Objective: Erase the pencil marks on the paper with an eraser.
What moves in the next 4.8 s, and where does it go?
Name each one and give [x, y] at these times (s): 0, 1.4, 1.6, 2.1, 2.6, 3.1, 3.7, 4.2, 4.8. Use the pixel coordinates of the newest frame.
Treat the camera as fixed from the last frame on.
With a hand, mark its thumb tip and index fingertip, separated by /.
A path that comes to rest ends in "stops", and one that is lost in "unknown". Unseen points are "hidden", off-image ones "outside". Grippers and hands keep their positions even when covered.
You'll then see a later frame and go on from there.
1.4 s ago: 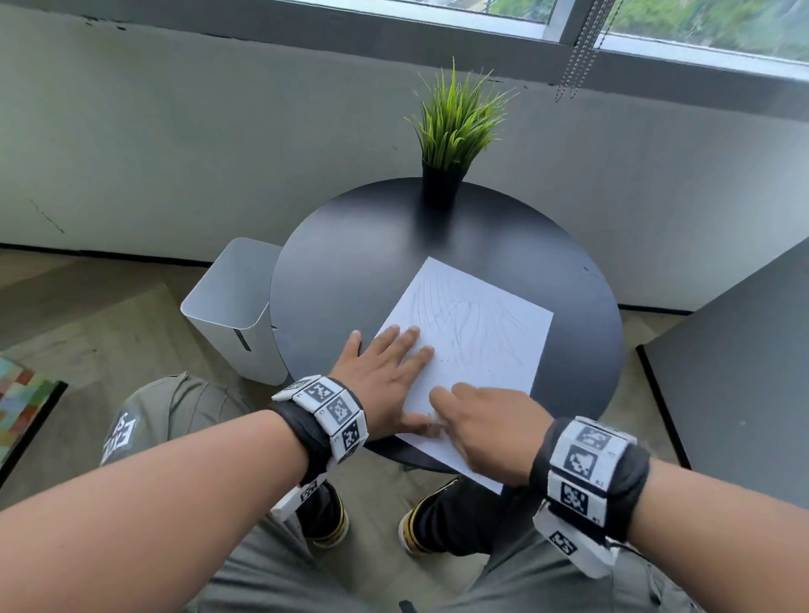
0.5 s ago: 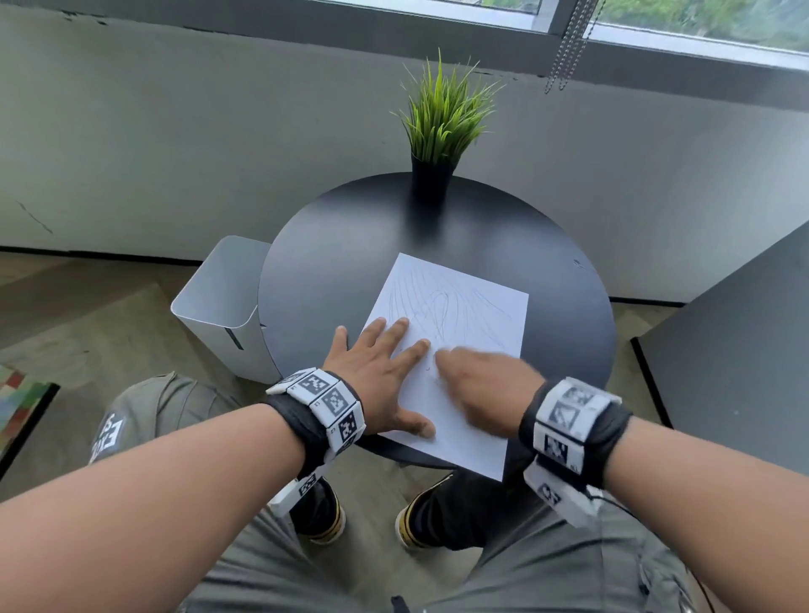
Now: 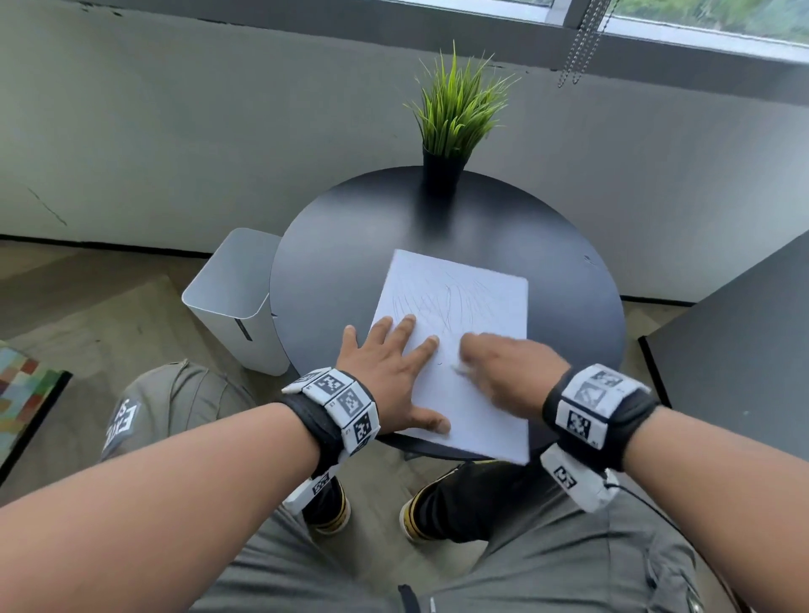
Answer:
white sheet of paper with pencil marks: [451, 349] [462, 357] [462, 357] [462, 357] [462, 357] [469, 351] [459, 376] [457, 376] [478, 407]
small white eraser: [461, 369] hidden [441, 329] [441, 337] [442, 344] [442, 352] [424, 376] [437, 325] [416, 373]
left hand: [451, 425]/[435, 337] [424, 426]/[401, 327] [424, 425]/[401, 328] [425, 425]/[400, 327] [425, 423]/[400, 326] [443, 394]/[405, 340] [427, 401]/[415, 323] [425, 405]/[412, 321] [417, 400]/[420, 311]
right hand: [471, 370]/[471, 364] [427, 378]/[428, 371] [444, 330]/[455, 328] [419, 376]/[415, 362] [442, 359]/[444, 351] [443, 352]/[460, 350] [425, 377]/[442, 369] [445, 327]/[455, 321] [418, 373]/[432, 366]

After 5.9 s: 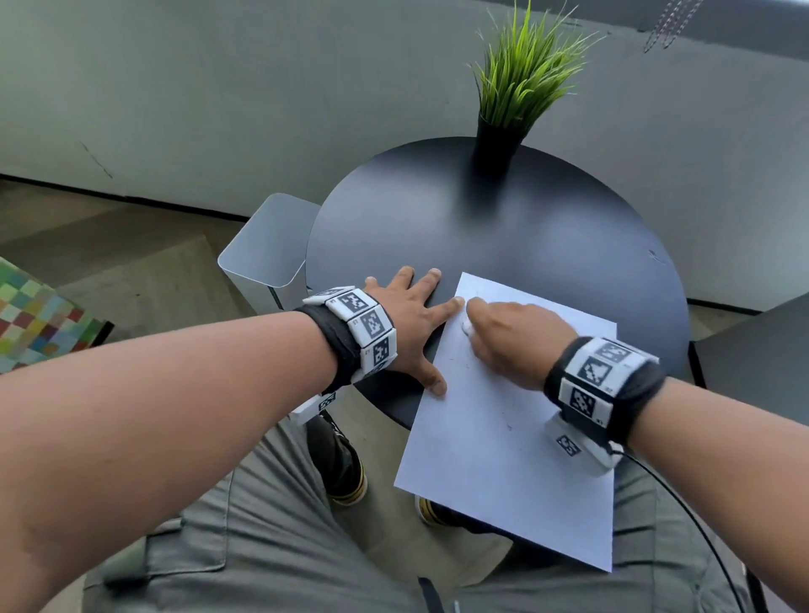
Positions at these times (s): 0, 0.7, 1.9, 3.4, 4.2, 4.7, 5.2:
small white eraser: [468, 327] hidden hidden [484, 331] [504, 330] hidden hidden
left hand: [449, 396]/[460, 296] [445, 398]/[459, 296] [454, 407]/[463, 296] [453, 404]/[476, 301] [462, 414]/[484, 307] [461, 415]/[482, 308] [456, 413]/[494, 312]
right hand: [469, 329]/[476, 321] [468, 361]/[463, 345] [484, 359]/[470, 356] [491, 334]/[490, 325] [509, 331]/[518, 329] [502, 384]/[492, 371] [507, 361]/[504, 353]

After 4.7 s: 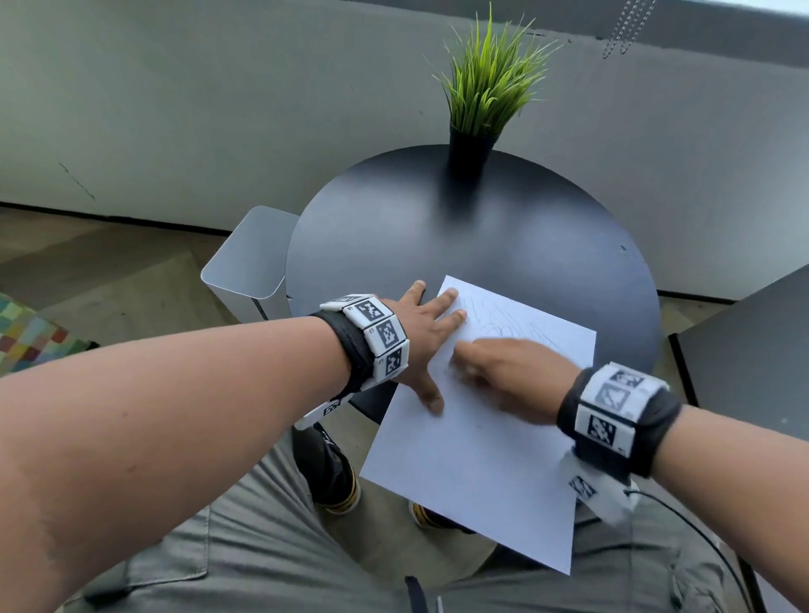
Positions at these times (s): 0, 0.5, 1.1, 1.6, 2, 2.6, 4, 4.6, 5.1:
white sheet of paper with pencil marks: [494, 407] [494, 407] [494, 407] [468, 398] [466, 399] [466, 399] [454, 393] stops
small white eraser: hidden hidden [504, 333] [488, 334] hidden hidden hidden [493, 350] [508, 347]
left hand: [441, 413]/[458, 308] [436, 411]/[469, 312] [434, 405]/[476, 312] [446, 411]/[470, 316] [445, 411]/[471, 315] [447, 419]/[471, 313] [438, 424]/[470, 313] [440, 423]/[481, 322] [441, 424]/[485, 326]
right hand: [479, 381]/[469, 369] [483, 358]/[480, 351] [505, 331]/[517, 333] [494, 341]/[505, 338] [475, 391]/[459, 382] [485, 388]/[485, 378] [473, 386]/[467, 374] [492, 355]/[502, 353] [498, 419]/[484, 400]

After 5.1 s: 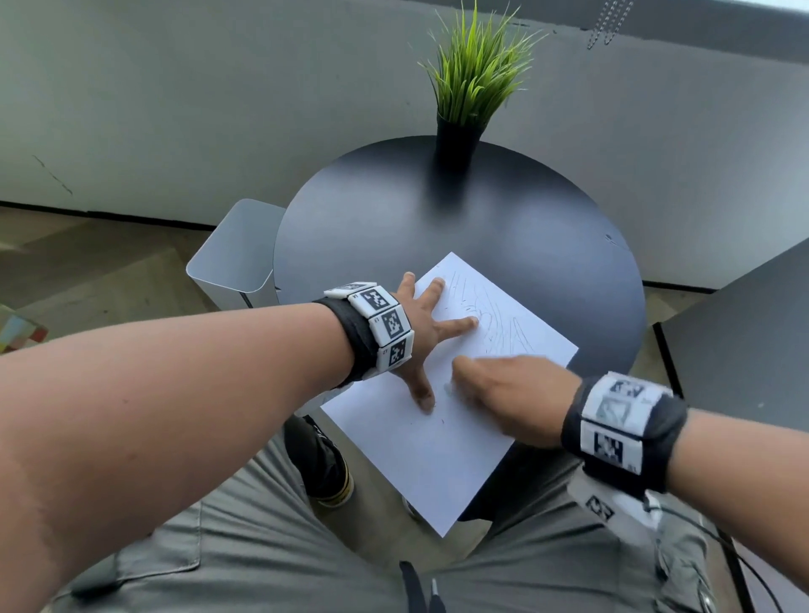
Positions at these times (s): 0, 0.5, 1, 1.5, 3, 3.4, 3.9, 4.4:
white sheet of paper with pencil marks: [447, 382] [447, 382] [445, 376] [443, 370] [435, 355] stops
small white eraser: [499, 334] [514, 331] hidden hidden [482, 354] [485, 359] [488, 365] [473, 408]
left hand: [433, 411]/[475, 314] [430, 406]/[472, 312] [438, 422]/[477, 317] [436, 417]/[476, 313] [440, 410]/[472, 312] [439, 420]/[472, 311] [457, 422]/[471, 314] [450, 426]/[479, 315]
right hand: [489, 404]/[475, 386] [516, 328]/[533, 331] [495, 379]/[485, 363] [493, 375]/[485, 361] [482, 350]/[498, 350] [484, 389]/[499, 384] [487, 368]/[497, 363] [479, 410]/[487, 405]

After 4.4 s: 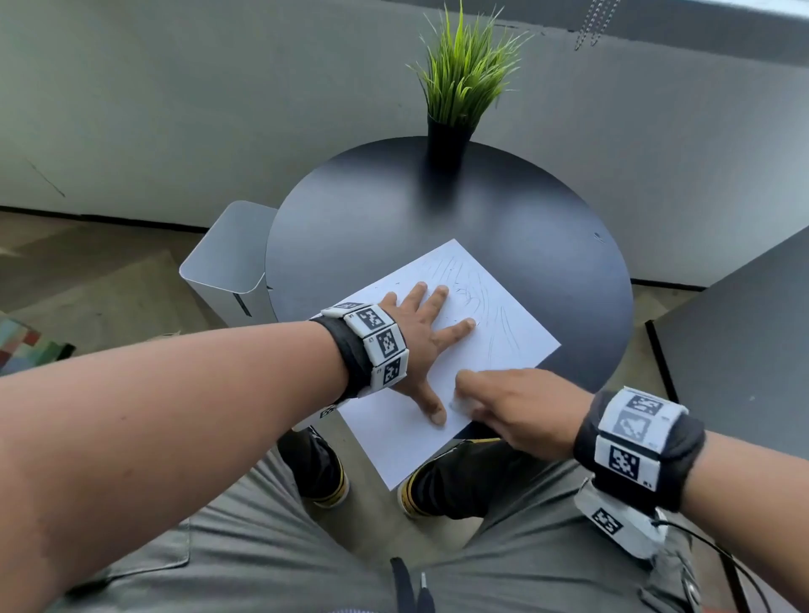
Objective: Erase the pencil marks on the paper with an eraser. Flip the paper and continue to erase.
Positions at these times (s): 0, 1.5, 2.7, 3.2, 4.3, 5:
white sheet of paper with pencil marks: [423, 351] [399, 335] [400, 331] [404, 177] [444, 165] [414, 315]
small white eraser: [461, 404] hidden [551, 324] [551, 324] [551, 324] [543, 330]
left hand: [440, 423]/[469, 314] [445, 411]/[467, 319] [371, 301]/[358, 288] [362, 196]/[358, 156] [349, 200]/[349, 209] [348, 300]/[334, 276]
right hand: [469, 407]/[476, 402] [468, 359]/[474, 354] [472, 356]/[472, 350] [487, 209]/[495, 204] [532, 208]/[536, 224] [540, 329]/[539, 325]

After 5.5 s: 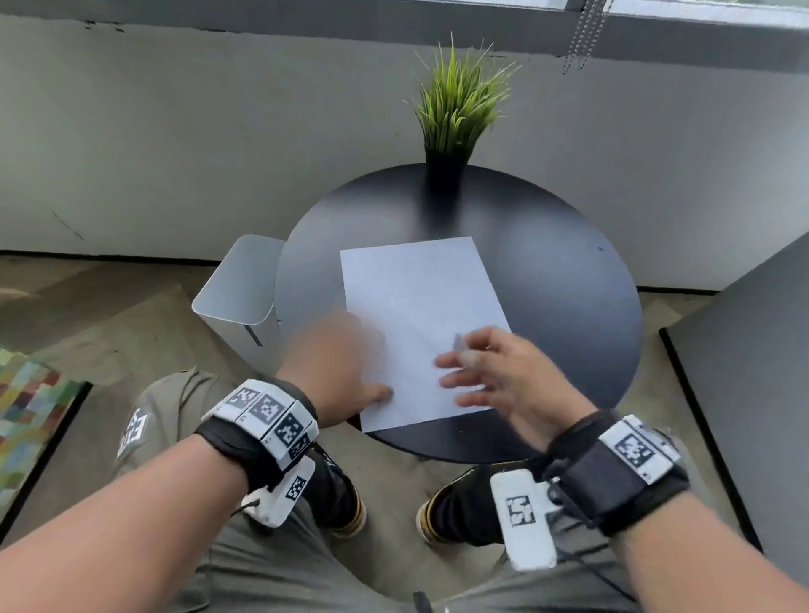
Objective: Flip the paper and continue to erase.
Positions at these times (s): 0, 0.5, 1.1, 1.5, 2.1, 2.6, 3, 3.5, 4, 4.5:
white sheet of paper with pencil marks: [423, 325] [430, 348] stops
small white eraser: [460, 346] [441, 314] [402, 342] [414, 342] [432, 342] [446, 342] hidden hidden hidden hidden
left hand: [393, 384]/[383, 337] [405, 405]/[388, 340] [416, 417]/[395, 314] [413, 416]/[399, 315] [414, 418]/[409, 320] [418, 413]/[408, 317] [419, 413]/[408, 315] [419, 413]/[409, 315] [422, 415]/[428, 327] [421, 416]/[427, 326]
right hand: [460, 355]/[461, 353] [438, 323]/[438, 320] [403, 340]/[410, 333] [415, 376]/[418, 373] [437, 391]/[437, 385] [461, 345]/[456, 346] [451, 398]/[444, 398] [443, 358]/[441, 358] [471, 366]/[456, 366] [464, 410]/[446, 411]

